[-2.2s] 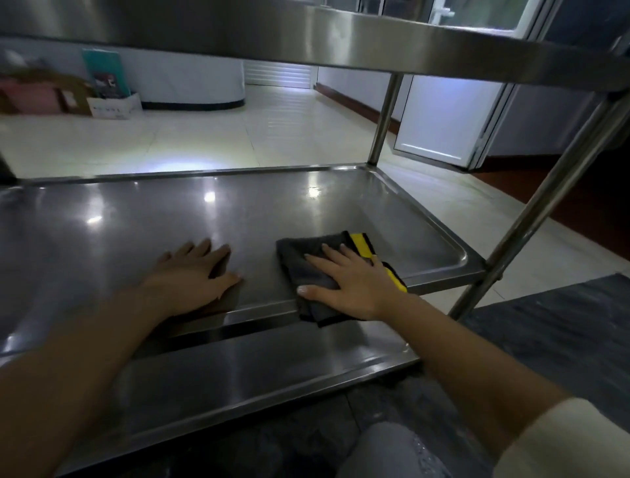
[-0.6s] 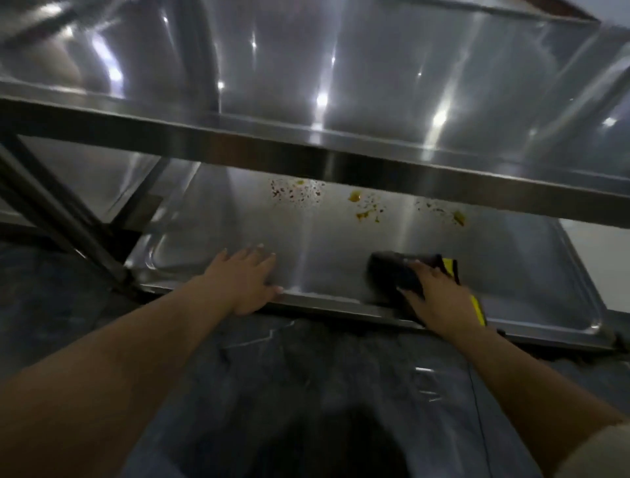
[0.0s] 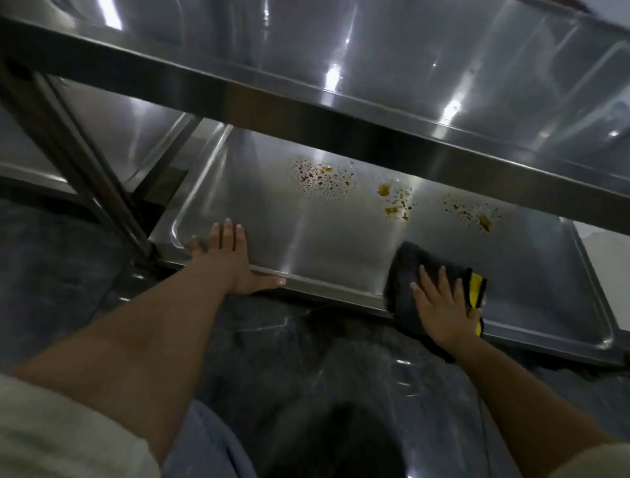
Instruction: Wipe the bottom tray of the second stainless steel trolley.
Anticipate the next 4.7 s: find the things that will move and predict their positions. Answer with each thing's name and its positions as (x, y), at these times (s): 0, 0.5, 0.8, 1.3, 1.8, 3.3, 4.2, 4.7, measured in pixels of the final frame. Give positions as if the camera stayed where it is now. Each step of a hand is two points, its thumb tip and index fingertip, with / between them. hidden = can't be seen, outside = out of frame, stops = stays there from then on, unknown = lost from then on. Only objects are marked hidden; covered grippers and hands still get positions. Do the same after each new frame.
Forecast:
dark grey cloth with yellow stripe: (435, 296) (330, 257) (379, 253) (298, 210) (366, 230) (537, 278) (566, 280) (493, 288)
left hand: (284, 281)/(237, 224) (279, 279)/(222, 213) (255, 271)/(216, 215) (245, 253)/(200, 218) (269, 266)/(226, 206) (390, 255)/(362, 227) (441, 285)/(410, 240) (400, 290)/(373, 233)
right hand: (410, 292)/(418, 269) (312, 258)/(310, 233) (356, 235)/(374, 223) (267, 213)/(272, 190) (340, 219)/(356, 203) (512, 271)/(516, 252) (540, 271)/(543, 252) (476, 296)/(470, 264)

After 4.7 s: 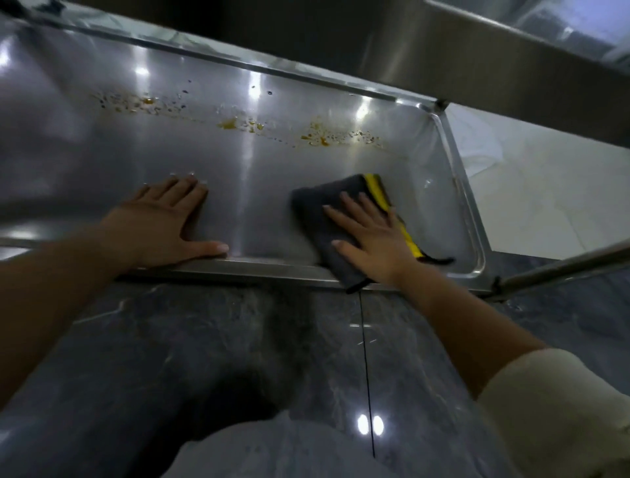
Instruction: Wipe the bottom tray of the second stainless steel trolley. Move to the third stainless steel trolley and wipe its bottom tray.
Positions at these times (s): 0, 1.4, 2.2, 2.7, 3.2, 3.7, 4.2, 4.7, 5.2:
dark grey cloth with yellow stripe: (354, 229) (153, 184) (215, 301) hidden hidden hidden hidden outside outside
left hand: (225, 246)/(205, 178) (74, 230)/(50, 165) outside unknown
right hand: (335, 240)/(330, 204) (113, 216)/(126, 162) (235, 307)/(192, 258) unknown

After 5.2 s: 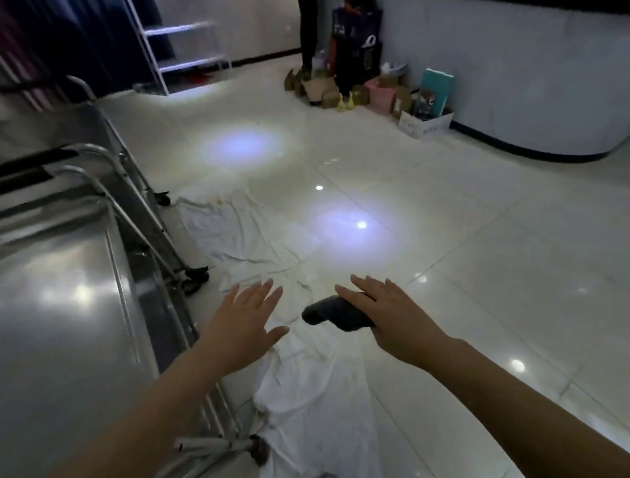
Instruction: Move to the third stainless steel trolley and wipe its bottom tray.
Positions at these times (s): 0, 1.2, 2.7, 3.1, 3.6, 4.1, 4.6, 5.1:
dark grey cloth with yellow stripe: (342, 312) (191, 191) (190, 323) (197, 332) (190, 342) (175, 334) (180, 362) (177, 343)
left hand: (288, 322)/(280, 278) (173, 233)/(141, 227) (209, 349)/(194, 363) (211, 363)/(202, 383) (204, 369)/(199, 393) stops
right hand: (372, 310)/(339, 277) (200, 185)/(171, 181) (194, 317)/(180, 327) (208, 335)/(195, 344) (201, 349)/(186, 359) (182, 340)/(168, 347) (184, 369)/(175, 380) (182, 353)/(168, 358)

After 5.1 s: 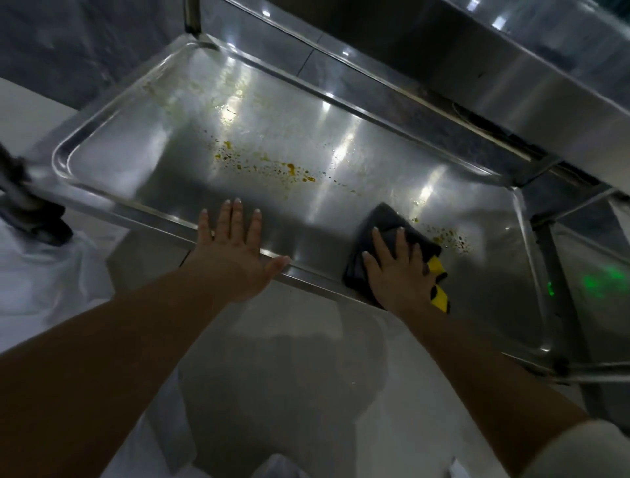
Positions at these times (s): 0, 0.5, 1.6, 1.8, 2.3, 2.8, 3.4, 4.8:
dark grey cloth with yellow stripe: (396, 260) (403, 253) (254, 162) (250, 188) (292, 179) (277, 163) (390, 269) (500, 280)
left hand: (288, 252)/(256, 205) (247, 224)/(213, 171) (228, 248)/(167, 175) (227, 249)/(167, 173) (226, 247)/(166, 172) (230, 248)/(170, 171) (318, 266)/(273, 198) (381, 283)/(328, 211)
right hand: (365, 253)/(377, 226) (376, 247)/(391, 222) (212, 155)/(225, 131) (219, 196)/(219, 162) (253, 173)/(271, 147) (241, 164)/(248, 137) (358, 270)/(368, 237) (475, 260)/(494, 250)

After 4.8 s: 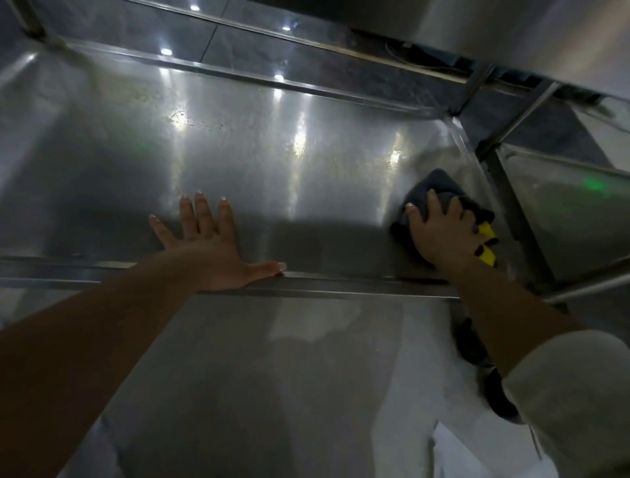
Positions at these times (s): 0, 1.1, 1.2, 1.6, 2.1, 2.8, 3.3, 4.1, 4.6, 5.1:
dark grey cloth with yellow stripe: (443, 223) (360, 272) (360, 267) (361, 157) (341, 259) (340, 225) (398, 232) (325, 159) (429, 230) (266, 152)
left hand: (287, 265)/(223, 197) (325, 283)/(313, 220) (320, 271)/(301, 202) (307, 223)/(272, 149) (309, 260)/(307, 244) (259, 242)/(249, 208) (262, 250)/(247, 212) (267, 242)/(247, 210) (231, 237)/(222, 214) (130, 218)/(123, 197)
right hand: (410, 208)/(432, 192) (382, 243)/(379, 239) (389, 228)/(380, 216) (424, 124)/(415, 134) (369, 281)/(363, 262) (329, 252)/(318, 213) (378, 227)/(388, 200) (300, 162)/(305, 136) (404, 221)/(425, 200) (230, 152)/(249, 128)

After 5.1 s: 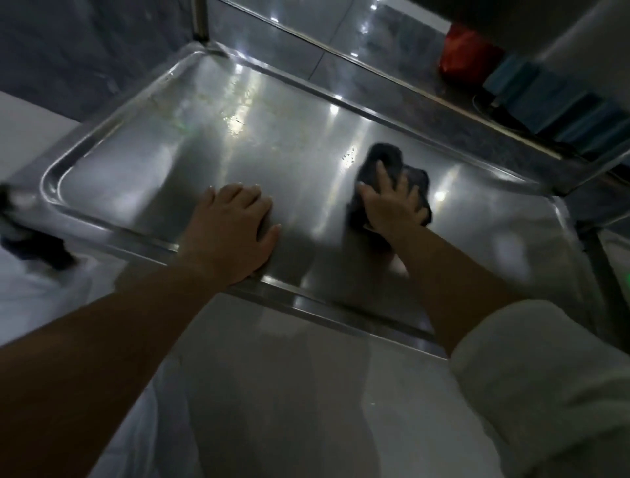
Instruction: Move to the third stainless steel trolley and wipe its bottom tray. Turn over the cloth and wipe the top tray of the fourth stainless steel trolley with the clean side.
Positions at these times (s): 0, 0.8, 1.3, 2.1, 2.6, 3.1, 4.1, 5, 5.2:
dark grey cloth with yellow stripe: (392, 189) (388, 201) (268, 133) (169, 108) (373, 170) (351, 242) (548, 334) hidden hidden
left hand: (277, 227)/(265, 204) (207, 193)/(191, 164) (216, 190)/(195, 153) (181, 170)/(162, 161) (187, 176)/(169, 165) (205, 207)/(167, 176) (379, 284)/(363, 241) unknown
right hand: (361, 182)/(379, 163) (361, 189)/(386, 174) (240, 138)/(249, 109) (132, 110)/(127, 78) (347, 165)/(361, 145) (333, 260)/(329, 217) (516, 341)/(540, 306) unknown

